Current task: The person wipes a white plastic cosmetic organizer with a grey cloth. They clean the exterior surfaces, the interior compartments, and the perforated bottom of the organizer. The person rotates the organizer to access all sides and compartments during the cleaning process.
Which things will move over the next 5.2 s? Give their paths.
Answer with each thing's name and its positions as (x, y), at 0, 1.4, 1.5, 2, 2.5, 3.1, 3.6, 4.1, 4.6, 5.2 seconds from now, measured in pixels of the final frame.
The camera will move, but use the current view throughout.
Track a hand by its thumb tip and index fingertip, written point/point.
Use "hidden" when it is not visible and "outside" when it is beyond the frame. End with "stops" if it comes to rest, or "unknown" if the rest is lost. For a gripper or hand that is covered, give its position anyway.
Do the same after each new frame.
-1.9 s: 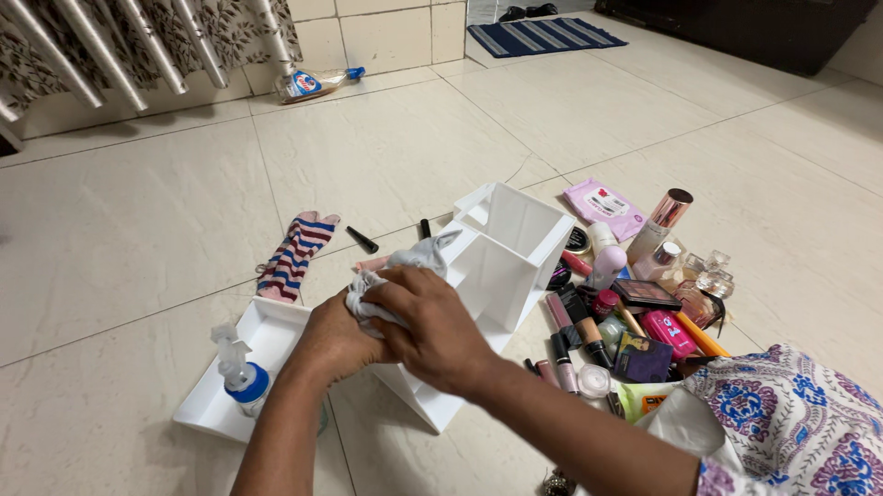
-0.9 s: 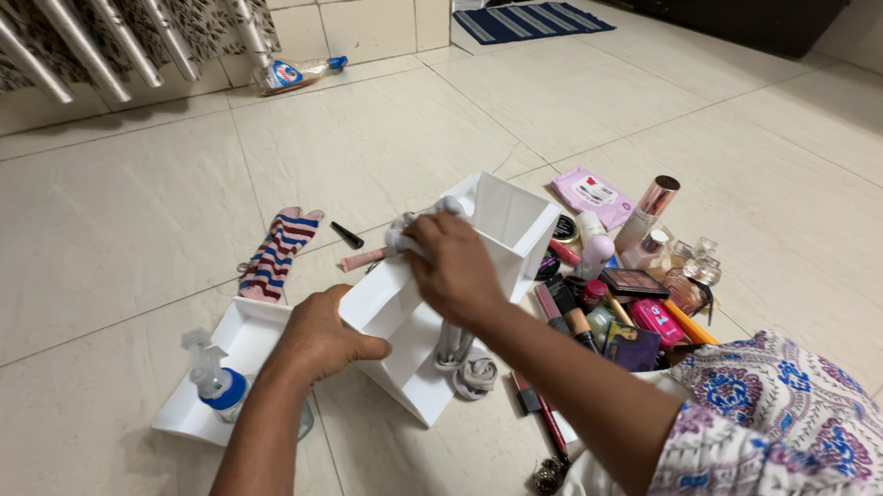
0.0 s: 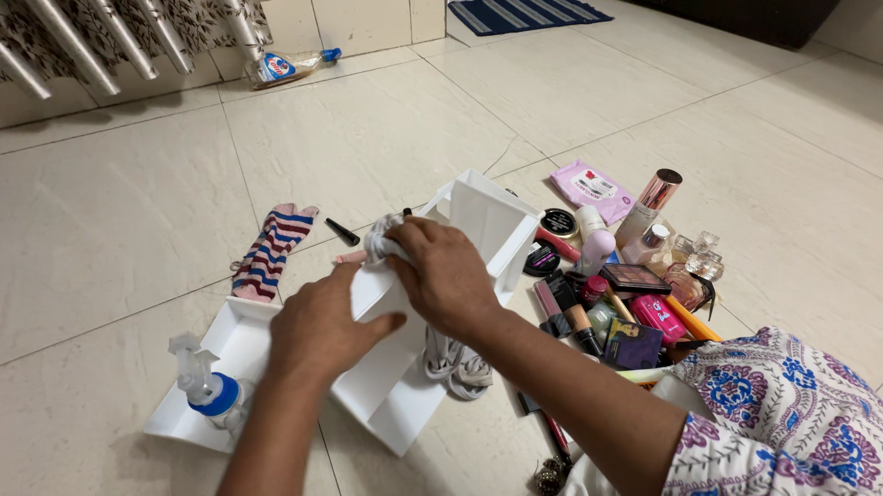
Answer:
white plastic cosmetic organizer: (430, 314) (413, 283) (410, 285) (392, 263) (384, 266) (381, 279) (386, 265) (402, 255) (397, 253) (390, 262)
grey cloth: (421, 282) (365, 232) (364, 239) (436, 193) (442, 214) (453, 236) (442, 241) (414, 255) (450, 248) (435, 246)
left hand: (399, 329)/(357, 278) (368, 291)/(339, 255) (366, 298)/(340, 244) (367, 289)/(328, 231) (381, 242)/(350, 234) (334, 234)/(345, 227) (331, 241)/(339, 235) (342, 258)/(348, 259) (376, 256)/(285, 156) (326, 235)/(341, 178)
right hand: (390, 262)/(392, 232) (398, 235)/(361, 216) (395, 245)/(359, 228) (407, 104)/(411, 44) (381, 151)/(378, 100) (398, 163)/(389, 143) (352, 179)/(337, 143) (321, 229)/(306, 184) (384, 171)/(386, 135) (375, 159)/(372, 126)

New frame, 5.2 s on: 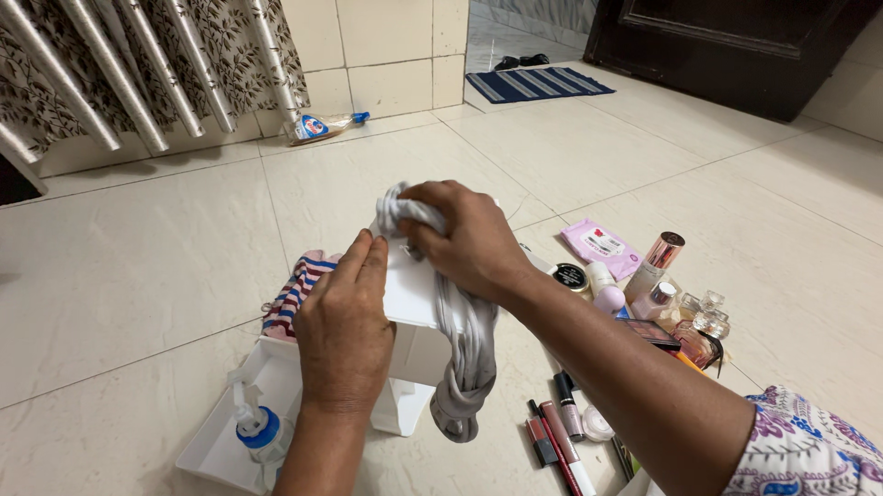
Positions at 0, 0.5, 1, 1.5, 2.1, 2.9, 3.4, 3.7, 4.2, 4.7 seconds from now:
white plastic cosmetic organizer: (417, 317) (423, 327) (426, 330) (436, 333) (470, 351) (478, 367) (471, 371) (472, 369) (475, 367) (478, 372)
grey cloth: (458, 303) (448, 303) (462, 303) (463, 292) (410, 281) (398, 322) (389, 337) (386, 341) (414, 366) (397, 388)
left hand: (361, 290)/(377, 240) (336, 292)/(342, 256) (337, 312)/(352, 260) (337, 321)/(354, 266) (387, 339)/(367, 312) (368, 368)/(374, 385) (368, 349)/(369, 354) (354, 318)/(362, 332) (360, 320)/(367, 336) (364, 325)/(364, 331)
right hand: (408, 225)/(405, 196) (421, 212)/(412, 190) (418, 205)/(413, 183) (412, 219)/(405, 194) (383, 276)/(382, 249) (400, 337)/(397, 306) (385, 359)/(388, 322) (380, 372)/(385, 333) (379, 335)/(379, 312) (395, 418)/(384, 409)

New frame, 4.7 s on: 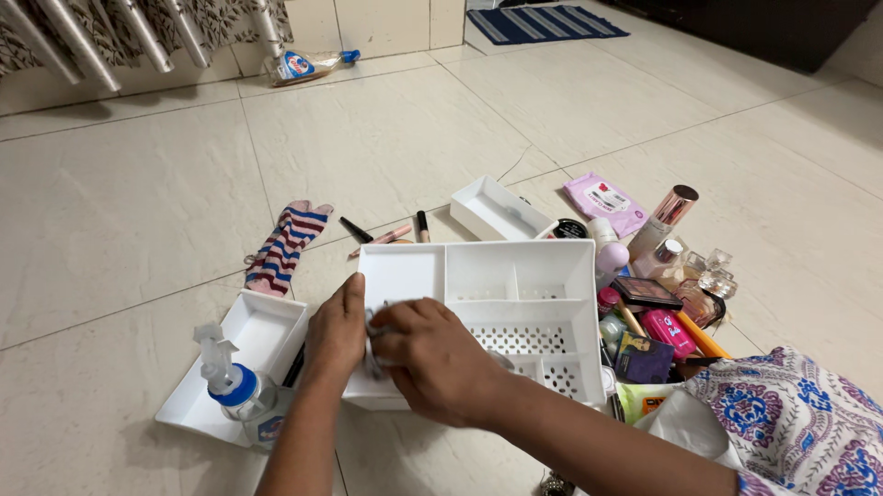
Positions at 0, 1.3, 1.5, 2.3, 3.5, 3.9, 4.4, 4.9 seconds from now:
grey cloth: (393, 340) (424, 373) (439, 355) (441, 403) (452, 408) (457, 403) (457, 394) (456, 366)
left hand: (357, 276)/(357, 282) (365, 285)/(366, 294) (362, 283)/(367, 297) (363, 282)/(365, 295) (367, 273)/(369, 284) (364, 274)/(367, 285) (361, 270)/(366, 291) (362, 270)/(367, 294)
right hand: (391, 371)/(379, 361) (396, 353)/(381, 333) (395, 295)/(389, 281) (378, 399)/(385, 390) (374, 387)/(362, 377) (422, 385)/(419, 383) (383, 350)/(372, 331) (378, 304)/(377, 281)

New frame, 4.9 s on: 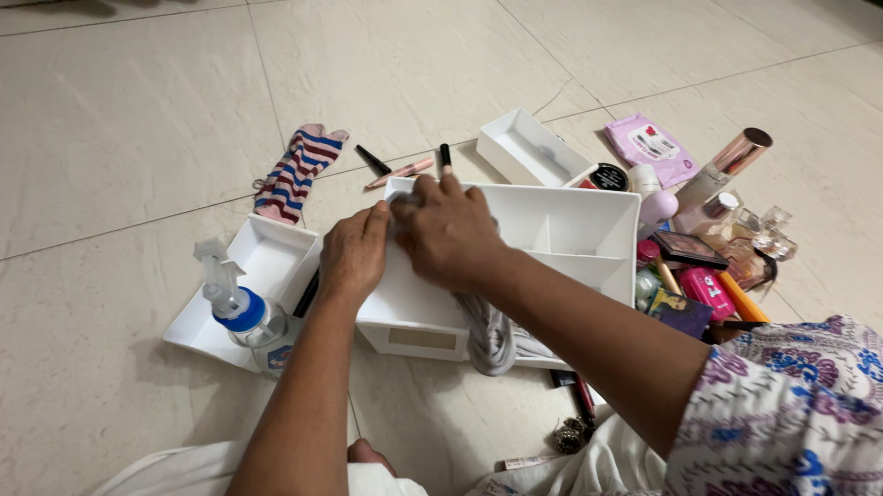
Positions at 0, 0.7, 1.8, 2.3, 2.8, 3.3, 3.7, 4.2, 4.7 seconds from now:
grey cloth: (479, 310) (481, 309) (479, 311) (454, 320) (494, 311) (508, 303) (482, 296) (476, 325) (480, 333)
left hand: (382, 201)/(386, 230) (382, 203)/(386, 231) (380, 203)/(385, 224) (381, 196)/(381, 211) (454, 243)/(434, 215) (459, 237)/(450, 209) (462, 236)/(457, 210) (475, 239)/(459, 210) (476, 235)/(459, 209)
right hand: (399, 239)/(398, 214) (416, 224)/(416, 216) (407, 229)/(406, 215) (410, 296)/(392, 276) (500, 234)/(481, 234) (538, 236)/(524, 237) (479, 299)/(483, 260) (478, 316)/(482, 301) (472, 306)/(482, 292)

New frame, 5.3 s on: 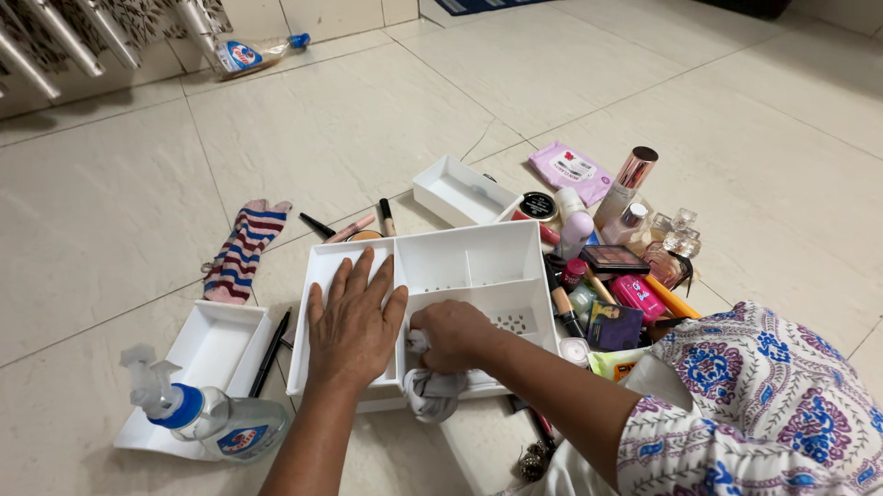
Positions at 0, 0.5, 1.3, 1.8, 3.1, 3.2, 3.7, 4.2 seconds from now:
white plastic cosmetic organizer: (425, 314) (420, 313) (416, 314) (414, 305) (411, 325) (413, 325) (416, 348) (416, 348)
grey cloth: (430, 379) (416, 371) (420, 381) (415, 346) (464, 360) (465, 362) (449, 305) (438, 186)
left hand: (404, 291)/(389, 260) (399, 287)/(384, 259) (392, 288)/(377, 260) (390, 285)/(373, 252) (388, 294)/(374, 262) (388, 294)/(374, 262) (447, 211)/(424, 180) (422, 169)/(392, 126)
right hand: (429, 362)/(420, 337) (413, 399)/(416, 370) (430, 408)/(415, 380) (431, 354)/(412, 323) (482, 367)/(461, 336) (483, 370)/(461, 336) (445, 309)/(440, 266) (424, 186)/(410, 134)

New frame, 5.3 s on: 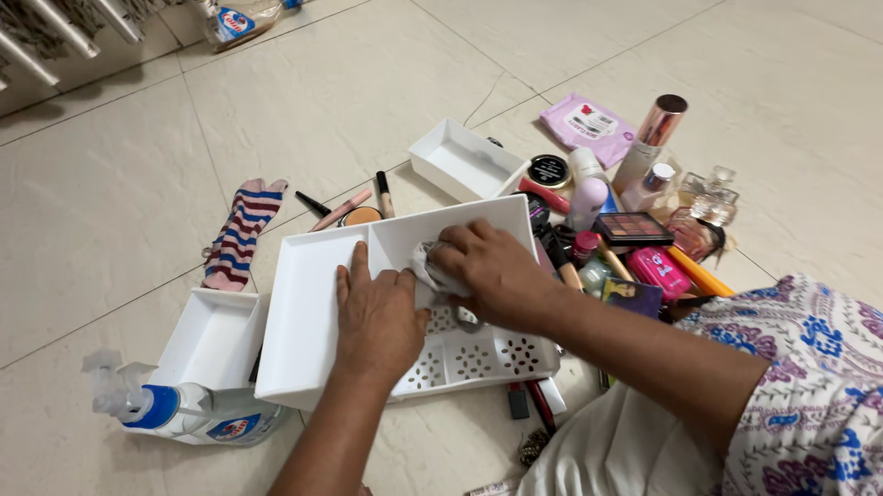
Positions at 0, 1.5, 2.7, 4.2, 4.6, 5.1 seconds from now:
white plastic cosmetic organizer: (407, 306) (421, 294) (410, 291) stops
grey cloth: (441, 276) (487, 163) (420, 235) (422, 300) (478, 293) (424, 308)
left hand: (428, 315)/(408, 275) (428, 317)/(413, 271) (404, 276)/(371, 217) (390, 271)/(375, 224) (382, 294)/(375, 225) (383, 282)/(373, 226)
right hand: (452, 295)/(430, 252) (486, 191)/(490, 132) (462, 249)/(420, 205) (407, 374)/(419, 319) (430, 353)/(478, 319) (405, 367)/(430, 322)

